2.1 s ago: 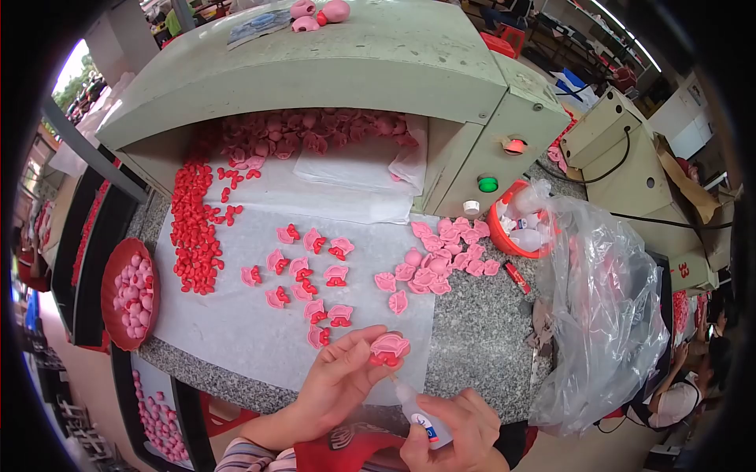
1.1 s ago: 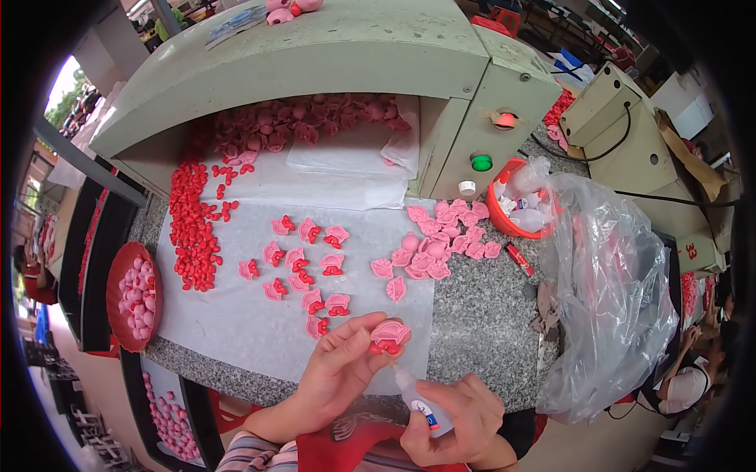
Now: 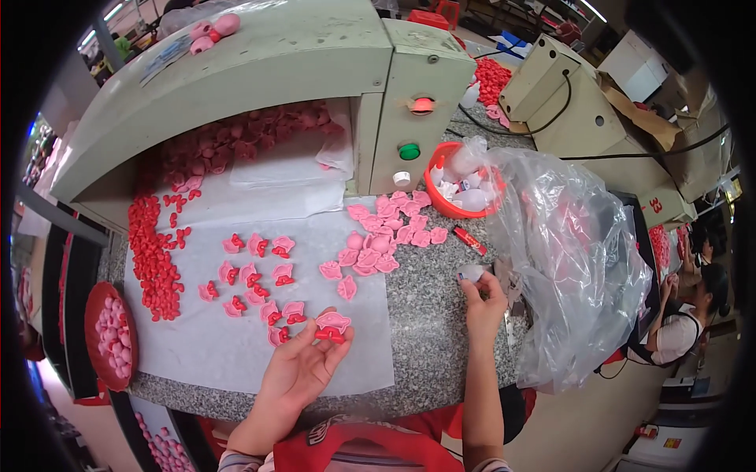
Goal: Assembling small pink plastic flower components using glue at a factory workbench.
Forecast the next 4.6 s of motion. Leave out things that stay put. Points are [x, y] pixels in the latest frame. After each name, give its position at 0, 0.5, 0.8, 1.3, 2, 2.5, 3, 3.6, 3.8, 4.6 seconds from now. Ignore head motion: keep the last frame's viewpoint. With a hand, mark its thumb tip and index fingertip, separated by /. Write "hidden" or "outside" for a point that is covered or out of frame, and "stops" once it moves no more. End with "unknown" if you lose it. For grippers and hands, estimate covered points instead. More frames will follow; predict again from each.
pink plastic shell with red feet: [332, 326] [331, 337] [352, 338] [355, 343] [359, 348] [364, 348] [364, 349] [364, 358] stops
plain pink plastic shell: [386, 264] [390, 263] [403, 310] [380, 338] [362, 351] [366, 351] [365, 355] [365, 363] stops
left hand: [306, 320]/[331, 311] [306, 331]/[326, 318] [327, 327]/[351, 320] [329, 336]/[349, 325] [342, 349]/[356, 328] [348, 352]/[361, 329] [351, 362]/[361, 335] [368, 379]/[359, 344] [371, 384]/[359, 348] [365, 383]/[358, 356]
right hand: [466, 283]/[476, 271] [395, 268]/[397, 256] [419, 299]/[419, 290] [390, 343]/[393, 323] [370, 361]/[375, 347] [373, 362]/[378, 348] [374, 362]/[376, 356] [376, 369]/[376, 369] [377, 371]/[375, 375] [368, 377]/[368, 378]

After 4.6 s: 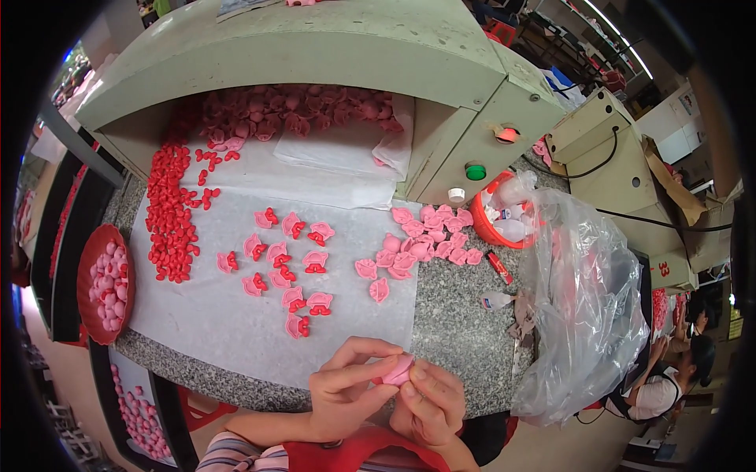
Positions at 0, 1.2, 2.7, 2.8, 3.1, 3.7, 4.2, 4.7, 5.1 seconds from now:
pink plastic shell with red feet: [395, 368] [394, 369] [393, 372] [393, 372] [392, 375] [380, 362] [382, 374] [393, 372] [389, 370]
plain pink plastic shell: [399, 373] [398, 375] [393, 378] [394, 378] [392, 380] [376, 368] [380, 380] [391, 378] [388, 376]
left hand: [395, 388]/[398, 362] [391, 387]/[396, 360] [384, 385]/[393, 365] [385, 385]/[393, 366] [384, 384]/[395, 364] [356, 368]/[375, 345] [366, 384]/[383, 363] [372, 382]/[384, 369] [368, 376]/[378, 367]
right hand: [395, 382]/[400, 385] [392, 387]/[398, 387] [385, 381]/[413, 394] [384, 381]/[414, 392] [383, 385]/[419, 385] [386, 388]/[404, 361] [390, 386]/[401, 375] stops

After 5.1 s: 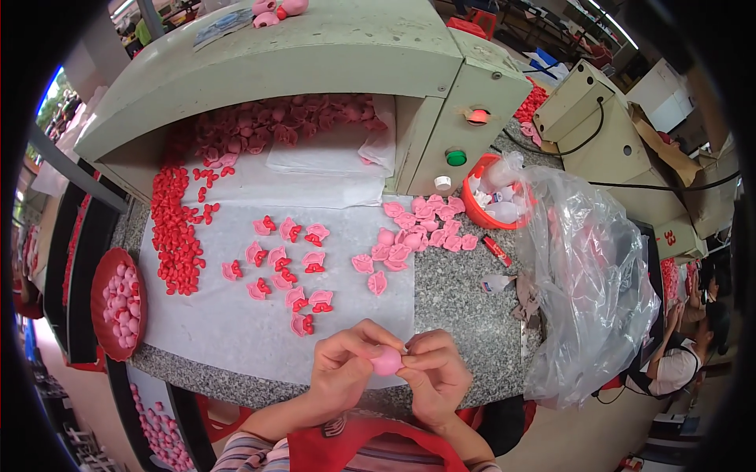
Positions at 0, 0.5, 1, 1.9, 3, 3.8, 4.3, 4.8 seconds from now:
pink plastic shell with red feet: [386, 358] [391, 359] [405, 360] [401, 360] [379, 352] [374, 359] [376, 354] [382, 364]
plain pink plastic shell: [385, 363] [389, 365] [408, 350] [392, 358] [381, 344] [374, 350] [375, 349] [385, 356]
left hand: [364, 364]/[374, 355] [374, 368]/[378, 361] [384, 359]/[401, 338] [399, 374]/[405, 350] [363, 351]/[385, 327] [361, 366]/[382, 335] [359, 354]/[393, 319] [366, 364]/[395, 342]
right hand: [394, 369]/[404, 361] [376, 383]/[402, 355] [429, 344]/[391, 336] [413, 371]/[423, 311] [371, 363]/[394, 345] [372, 362]/[389, 349] [370, 367]/[392, 339] [392, 371]/[368, 331]

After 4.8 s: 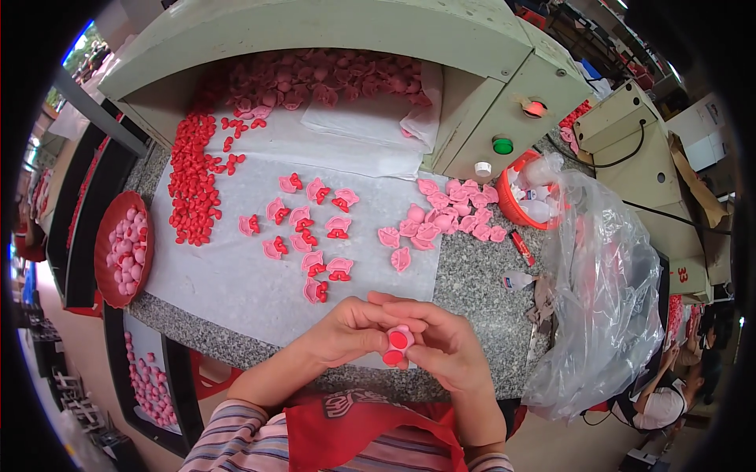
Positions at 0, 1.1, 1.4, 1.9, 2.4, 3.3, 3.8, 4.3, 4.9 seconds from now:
pink plastic shell with red feet: [398, 345] [399, 333] [411, 329] [413, 329] [408, 324] [388, 340] [409, 338] [410, 331] [409, 323]
plain pink plastic shell: [403, 336] [403, 326] [415, 320] [416, 324] [415, 319] [398, 338] [417, 333] [416, 325] [401, 319]
left hand: [382, 342]/[414, 323] [392, 331]/[414, 317] [398, 312]/[427, 303] [397, 314]/[425, 311] [388, 309]/[415, 307] [370, 331]/[393, 318] [393, 326]/[421, 316] [398, 327]/[422, 318] [399, 335]/[410, 303]
right hand: [407, 353]/[389, 307] [406, 338]/[394, 300] [416, 335]/[409, 286] [420, 340]/[408, 305] [412, 330]/[403, 302] [406, 352]/[393, 323] [416, 352]/[402, 319] [416, 336]/[407, 311] [388, 351]/[421, 318]

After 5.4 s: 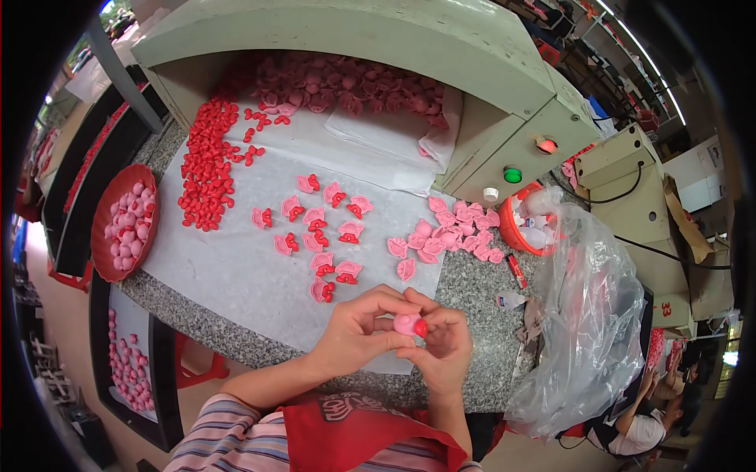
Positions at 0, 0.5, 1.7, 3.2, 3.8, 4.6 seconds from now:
pink plastic shell with red feet: [412, 327] [406, 317] [339, 305] [380, 335] [390, 319] [395, 336]
plain pink plastic shell: [405, 323] [399, 314] [348, 307] [388, 332] [398, 314] [398, 327]
left hand: [407, 339]/[415, 310] [399, 323]/[408, 293] [333, 318]/[345, 284] [386, 342]/[384, 320] [392, 328]/[397, 306] [384, 329]/[399, 311]
right hand: [395, 354]/[425, 319] [400, 346]/[429, 309] [349, 320]/[361, 298] [386, 339]/[376, 298] [402, 326]/[390, 283] [402, 338]/[390, 302]

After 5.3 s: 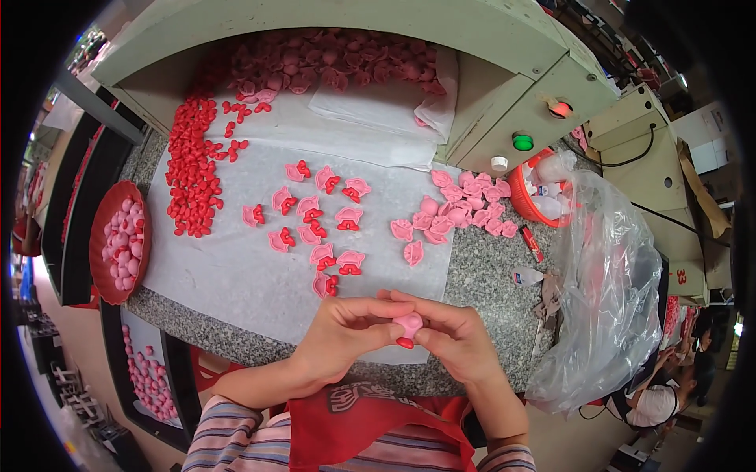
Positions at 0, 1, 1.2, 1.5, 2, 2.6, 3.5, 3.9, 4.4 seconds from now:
pink plastic shell with red feet: [406, 333] [410, 339] [411, 341] [414, 343] [415, 344] [425, 330] [414, 338] [433, 318] [404, 309]
plain pink plastic shell: [409, 323] [414, 330] [415, 333] [418, 335] [419, 337] [419, 325] [407, 336] [425, 315] [395, 309]
left hand: [399, 330]/[412, 307] [399, 338]/[414, 312] [401, 340]/[417, 317] [406, 340]/[423, 323] [409, 340]/[425, 326] [411, 339]/[421, 307] [402, 341]/[413, 328] [416, 333]/[428, 286] [404, 310]/[411, 288]
right hand: [411, 333]/[395, 296] [417, 343]/[402, 301] [415, 347]/[401, 302] [423, 348]/[406, 308] [423, 348]/[409, 310] [416, 350]/[434, 315] [410, 346]/[425, 330] [404, 367]/[441, 271] [375, 334]/[427, 243]

